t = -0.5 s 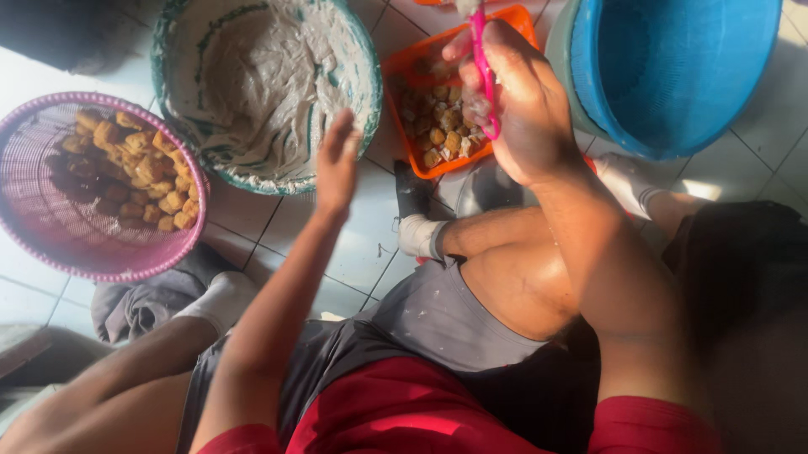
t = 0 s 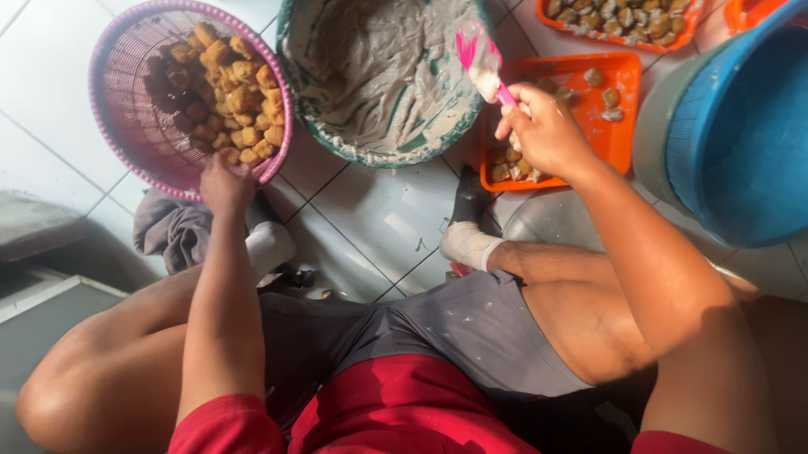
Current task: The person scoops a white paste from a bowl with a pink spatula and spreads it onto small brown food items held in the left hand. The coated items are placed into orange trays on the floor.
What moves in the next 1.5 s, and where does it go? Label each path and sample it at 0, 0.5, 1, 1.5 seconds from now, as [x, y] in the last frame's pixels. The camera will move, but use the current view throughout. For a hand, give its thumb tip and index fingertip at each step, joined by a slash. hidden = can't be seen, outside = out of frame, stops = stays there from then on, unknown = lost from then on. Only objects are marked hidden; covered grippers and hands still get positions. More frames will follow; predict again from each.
pink spatula: [497, 86] [444, 114] [414, 118] [423, 100]
left hand: [247, 162]/[231, 148] [254, 149]/[240, 143] [235, 137]/[229, 111] [241, 134]/[225, 112]
right hand: [504, 107]/[495, 101] [472, 128]/[468, 119] [430, 127]/[428, 120] [439, 115]/[439, 104]

